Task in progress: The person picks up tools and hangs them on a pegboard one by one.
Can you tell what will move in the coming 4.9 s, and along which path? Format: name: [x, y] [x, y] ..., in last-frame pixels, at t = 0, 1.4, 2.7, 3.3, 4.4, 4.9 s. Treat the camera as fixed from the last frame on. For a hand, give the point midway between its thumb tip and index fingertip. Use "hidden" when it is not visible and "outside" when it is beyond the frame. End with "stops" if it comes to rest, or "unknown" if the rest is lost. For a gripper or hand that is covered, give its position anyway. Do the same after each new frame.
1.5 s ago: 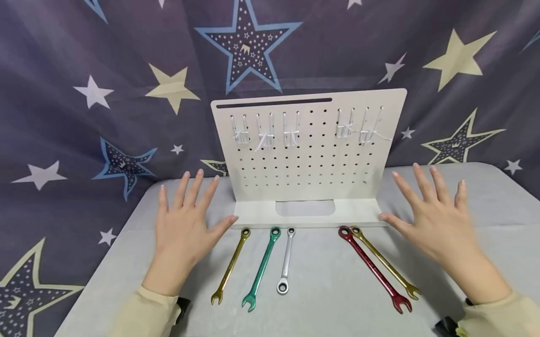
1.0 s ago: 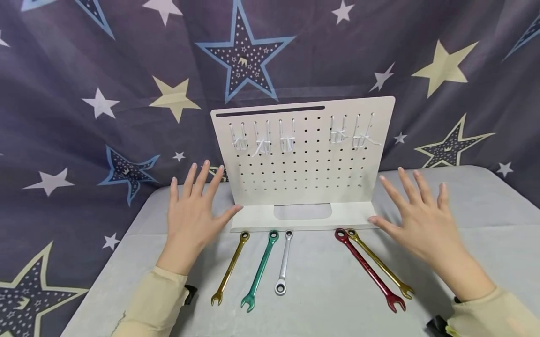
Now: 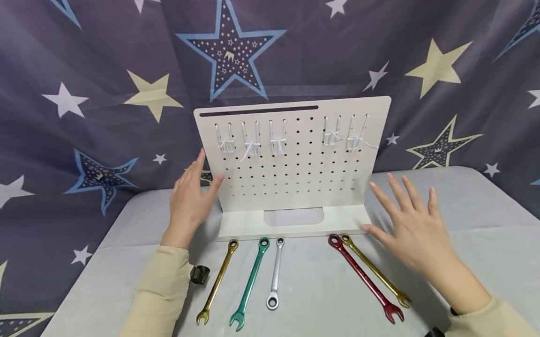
gold wrench: [375, 270] [375, 270] [374, 267] [375, 266] [374, 246] [369, 238]
left hand: [209, 162] [216, 174] stops
right hand: [360, 205] [355, 220] [361, 264] [364, 264] [364, 249] [360, 240]

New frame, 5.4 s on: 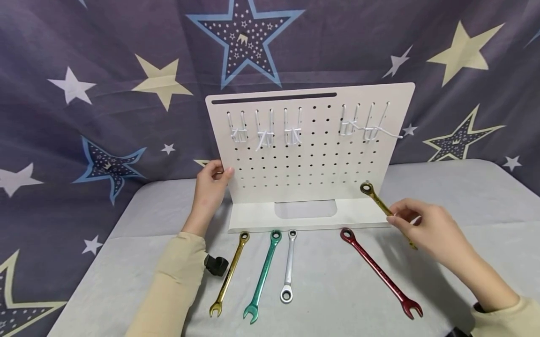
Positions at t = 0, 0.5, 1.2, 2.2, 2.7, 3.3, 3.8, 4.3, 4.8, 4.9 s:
gold wrench: [390, 215] [402, 196] [412, 185] [410, 181] [405, 174] [396, 167] [388, 165] [379, 161] [372, 157] [369, 157]
right hand: [381, 216] [393, 199] [403, 188] [400, 180] [393, 174] [385, 167] [378, 165] [372, 163] [366, 165] [367, 169]

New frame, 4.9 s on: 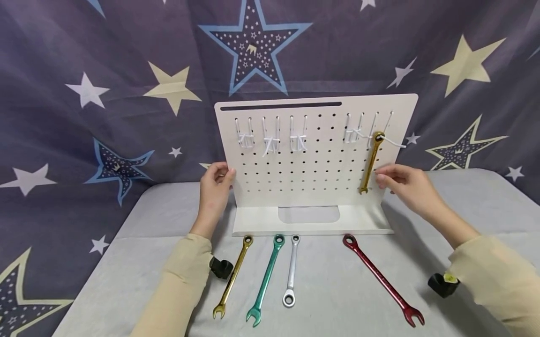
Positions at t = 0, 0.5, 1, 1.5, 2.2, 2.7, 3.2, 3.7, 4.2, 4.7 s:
red wrench: [381, 278] [381, 278] [381, 278] [381, 278] [381, 279] [380, 279] [377, 280] [372, 271] [370, 256] [371, 236]
right hand: [371, 176] [379, 200] [372, 228] [367, 259] [362, 269] [367, 273] [363, 275] [357, 266] [359, 253] [361, 234]

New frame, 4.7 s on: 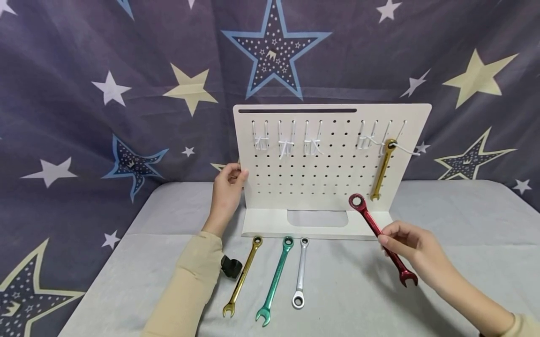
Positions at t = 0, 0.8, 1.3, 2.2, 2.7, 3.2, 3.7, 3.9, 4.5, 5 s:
red wrench: [383, 241] [385, 201] [388, 191] [382, 189] [374, 182] [363, 175] [364, 173] [360, 169] stops
right hand: [373, 239] [373, 200] [377, 190] [372, 184] [365, 180] [356, 175] [358, 174] [358, 177] [391, 179] [411, 178]

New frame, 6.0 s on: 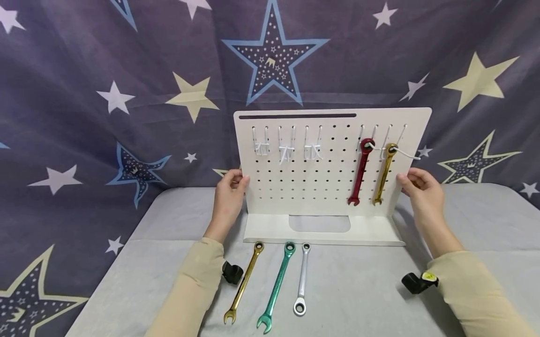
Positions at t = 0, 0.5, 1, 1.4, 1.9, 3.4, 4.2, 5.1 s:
silver double-ring wrench: [303, 278] [303, 278] [303, 278] [303, 278] [303, 276] [300, 250] [310, 206] [313, 186]
left hand: [242, 176] [241, 172] [232, 189] [282, 242] [297, 269] [297, 254] [307, 209] [311, 188]

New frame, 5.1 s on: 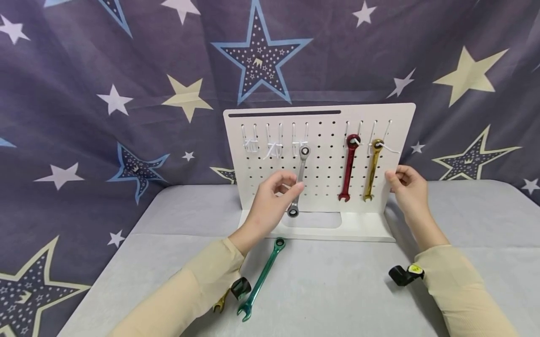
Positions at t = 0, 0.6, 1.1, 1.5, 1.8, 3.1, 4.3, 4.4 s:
silver double-ring wrench: [300, 182] [301, 173] [297, 171] [297, 169] [300, 166] stops
green wrench: [262, 277] [262, 277] [262, 277] [262, 277] [262, 277] [264, 276] [263, 266] [264, 265]
left hand: [296, 183] [299, 174] [296, 171] [292, 173] [287, 171] [268, 262] [267, 267] [269, 266]

